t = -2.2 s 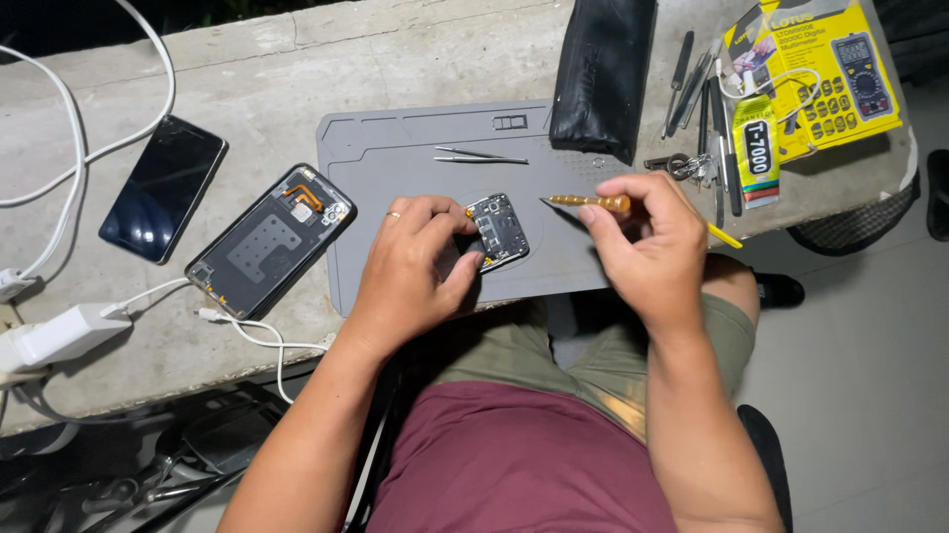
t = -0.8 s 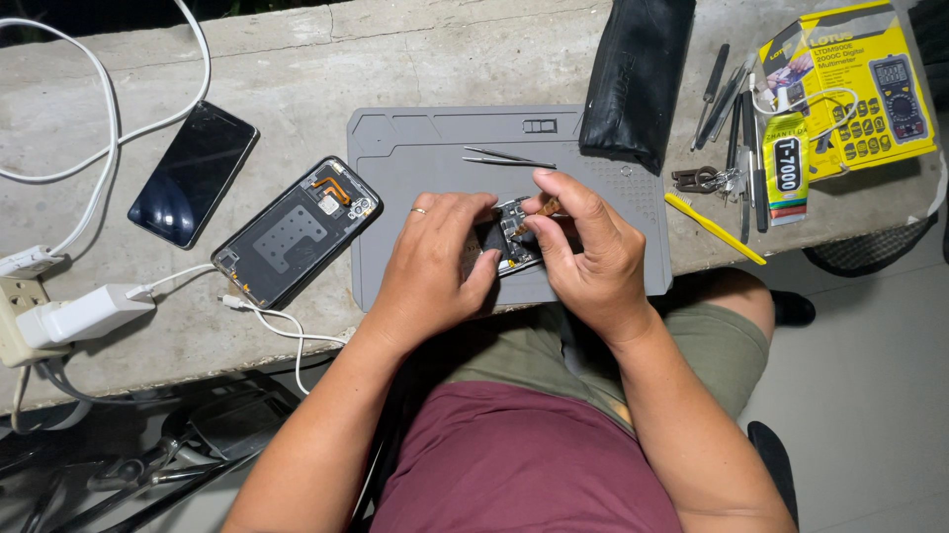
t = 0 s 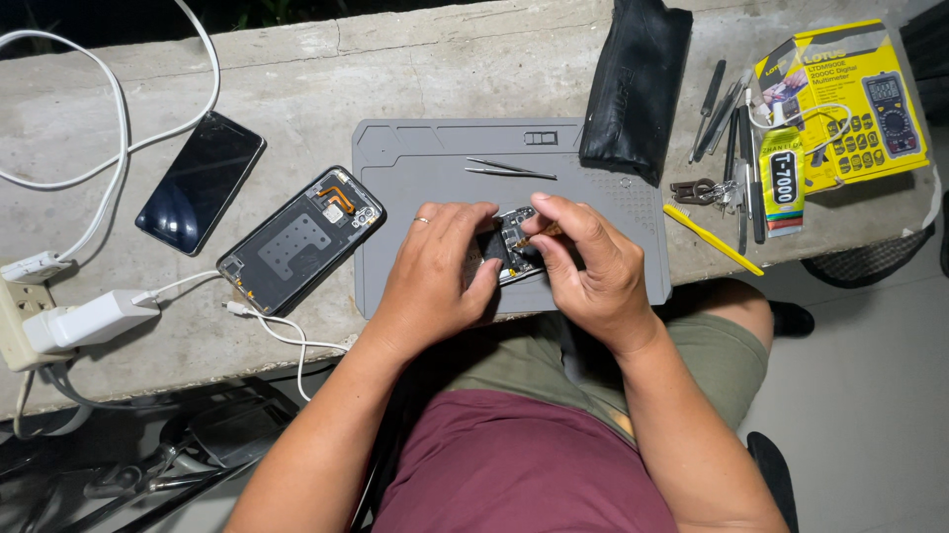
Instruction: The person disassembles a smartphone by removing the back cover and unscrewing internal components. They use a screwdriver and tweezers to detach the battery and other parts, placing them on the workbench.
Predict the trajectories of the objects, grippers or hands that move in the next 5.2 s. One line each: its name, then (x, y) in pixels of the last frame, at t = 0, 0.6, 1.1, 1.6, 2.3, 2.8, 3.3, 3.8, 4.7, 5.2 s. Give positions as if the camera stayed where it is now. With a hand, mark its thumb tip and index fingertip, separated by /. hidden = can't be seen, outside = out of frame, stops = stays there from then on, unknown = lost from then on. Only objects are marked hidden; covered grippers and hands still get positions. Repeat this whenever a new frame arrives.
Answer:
gold precision screwdriver: (540, 231) (525, 235) (518, 235) hidden hidden hidden (527, 244) (528, 238) (528, 229) (537, 226)
left hand: (492, 265)/(495, 211) (523, 258)/(536, 242) (524, 242)/(522, 251) (521, 238)/(536, 237) (529, 248)/(532, 247) (512, 251)/(511, 252) (522, 253)/(510, 248) (511, 260)/(492, 266) (528, 250)/(525, 251) (475, 236)/(488, 198)
right hand: (535, 233)/(535, 195) (509, 236)/(511, 206) (517, 238)/(511, 206) (522, 225)/(520, 192) (532, 243)/(534, 217) (526, 250)/(525, 226) (540, 247)/(536, 214) (511, 264)/(514, 232) (526, 241)/(523, 200) (529, 236)/(529, 196)

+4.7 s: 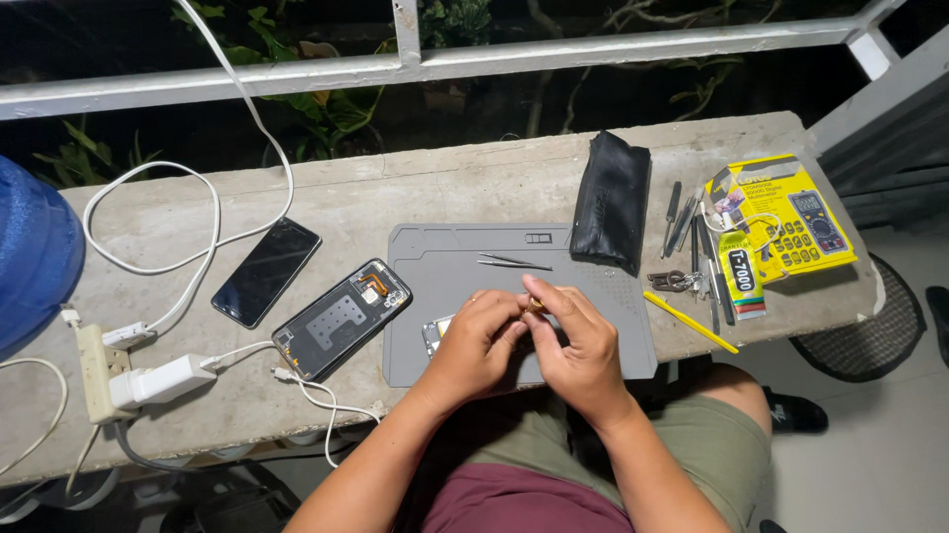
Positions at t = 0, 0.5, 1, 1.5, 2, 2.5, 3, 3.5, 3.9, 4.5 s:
gold precision screwdriver: (529, 305) (536, 303) (539, 306) (551, 299) (575, 293) (586, 294) (589, 292) (588, 291) (573, 288) (539, 277)
left hand: (530, 324)/(528, 324) (486, 314)/(497, 283) (484, 305)/(490, 281) (491, 306)/(503, 292) (517, 326)/(515, 308) (524, 319)/(520, 316) (397, 251)/(396, 247) (390, 251)/(400, 248) (451, 287)/(460, 277) (493, 328)/(485, 303)
right hand: (527, 313)/(524, 280) (530, 311)/(529, 280) (522, 319)/(523, 299) (533, 316)/(535, 289) (550, 307)/(563, 281) (556, 306)/(572, 282) (565, 301)/(580, 281) (563, 300)/(579, 279) (554, 300)/(597, 254) (527, 289)/(569, 240)

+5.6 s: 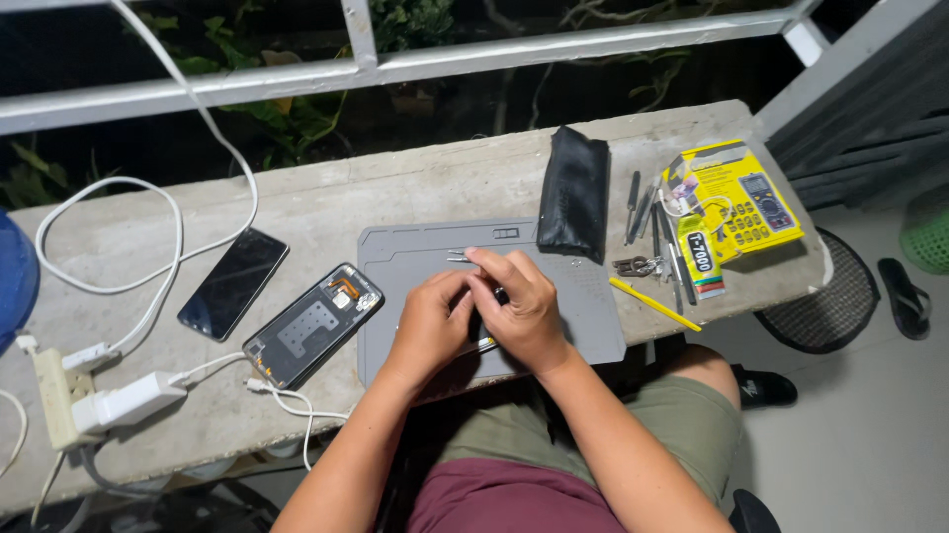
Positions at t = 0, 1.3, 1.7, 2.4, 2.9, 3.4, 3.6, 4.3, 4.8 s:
gold precision screwdriver: hidden hidden hidden hidden hidden (498, 271) (492, 273) (501, 272) (442, 256)
left hand: (477, 292)/(488, 281) (481, 291)/(490, 286) (482, 289)/(490, 288) (486, 296)/(486, 281) (485, 292)/(481, 285) (470, 278)/(475, 274) (440, 270)/(450, 263) (445, 272)/(454, 266) (458, 277)/(462, 261)
right hand: (467, 278)/(469, 252) (483, 273)/(472, 246) (485, 276)/(478, 249) (475, 282)/(469, 261) (479, 278)/(468, 253) (488, 275)/(489, 239) (480, 282)/(485, 248) (501, 276)/(518, 229) (489, 259)/(493, 218)

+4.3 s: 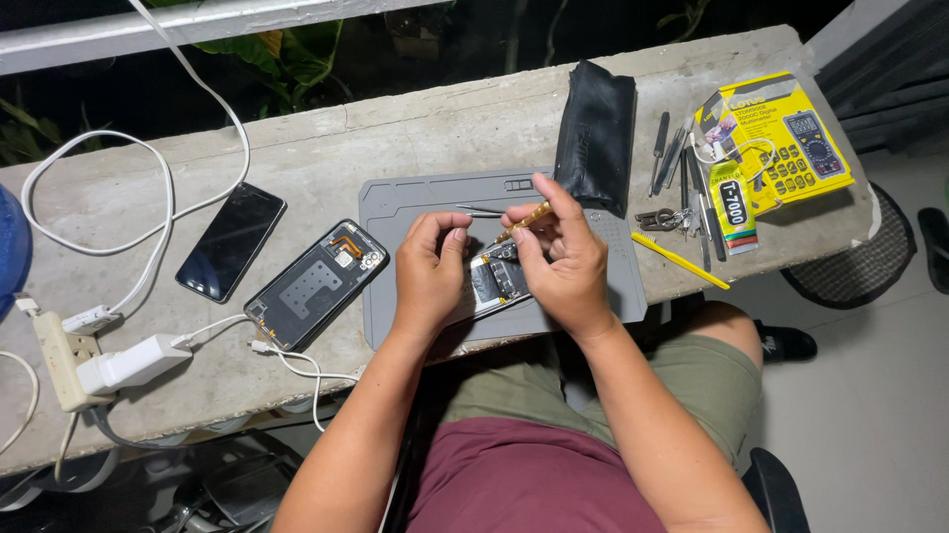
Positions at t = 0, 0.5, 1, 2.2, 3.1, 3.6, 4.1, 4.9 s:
gold precision screwdriver: (517, 227) (453, 209) (399, 209) (363, 219) (312, 249) (436, 207) (540, 218) (535, 221)
metal tweezers: (488, 212) (488, 212) (500, 214) (512, 254) (418, 206) (480, 207) stops
left hand: (456, 227)/(466, 221) (470, 232)/(475, 215) (432, 218)/(432, 208) (383, 221)/(392, 214) (335, 241)/(346, 235) (448, 222)/(447, 207) (501, 245)/(497, 214) (426, 221)/(444, 218)
right hand: (517, 231)/(536, 178) (505, 212)/(509, 166) (507, 220)/(491, 210) (513, 256)/(506, 254) (410, 205)/(406, 200) (489, 215)/(480, 205) (529, 219)/(528, 212) (534, 222)/(554, 182)

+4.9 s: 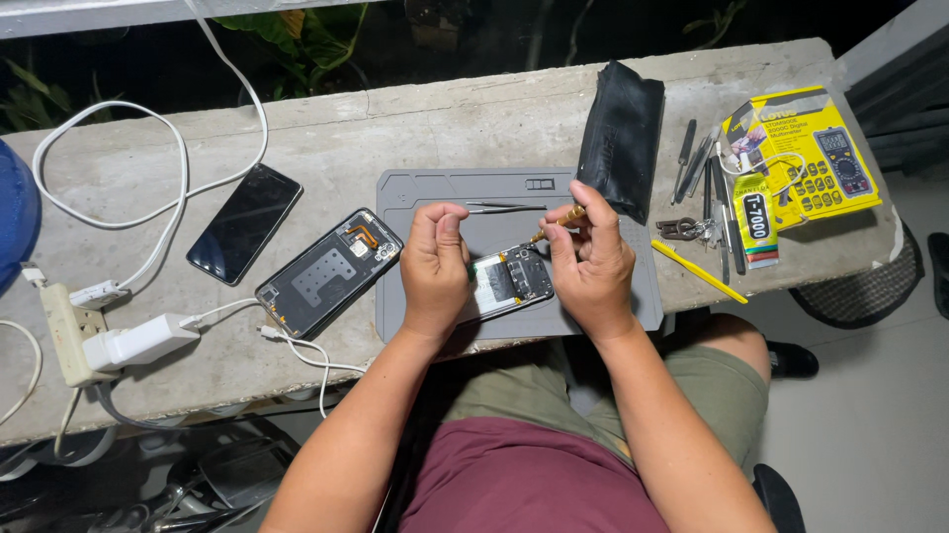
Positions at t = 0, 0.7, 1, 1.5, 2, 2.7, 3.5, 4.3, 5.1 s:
gold precision screwdriver: (558, 224) (593, 240) (602, 241) (579, 236) (550, 232) (533, 221) (538, 220) (546, 220) (552, 225)
left hand: (446, 216)/(464, 214) (512, 326)/(489, 260) (511, 328)/(493, 261) (511, 328)/(490, 257) (508, 327)/(488, 261) (540, 243)/(527, 241) (540, 244)/(537, 236) (545, 241)/(541, 227) (539, 246)/(533, 232)
right hand: (557, 225)/(581, 186) (590, 239)/(631, 202) (598, 243)/(643, 209) (576, 238)/(613, 204) (536, 234)/(558, 200) (540, 219)/(528, 200) (537, 226)/(531, 194) (545, 221)/(539, 191) (532, 232)/(538, 203)

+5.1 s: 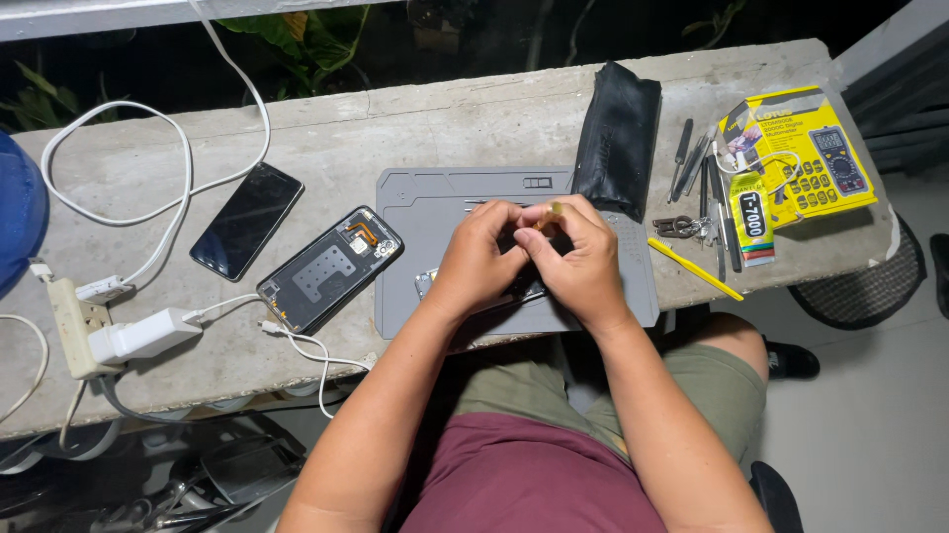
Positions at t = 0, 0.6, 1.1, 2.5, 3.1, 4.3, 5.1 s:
gold precision screwdriver: (546, 219) (565, 220) (569, 221) (597, 210) (591, 214) (569, 216) (540, 224)
left hand: (534, 241)/(528, 227) (483, 213)/(496, 197) (494, 217)/(502, 201) (507, 211)/(509, 211) (390, 201)/(389, 194) (519, 308)/(502, 223) (535, 254)/(543, 229)
right hand: (526, 226)/(532, 197) (535, 232)/(543, 211) (543, 229)/(553, 210) (576, 206)/(587, 195) (568, 211)/(580, 200) (550, 227)/(606, 179) (518, 227)/(526, 199)

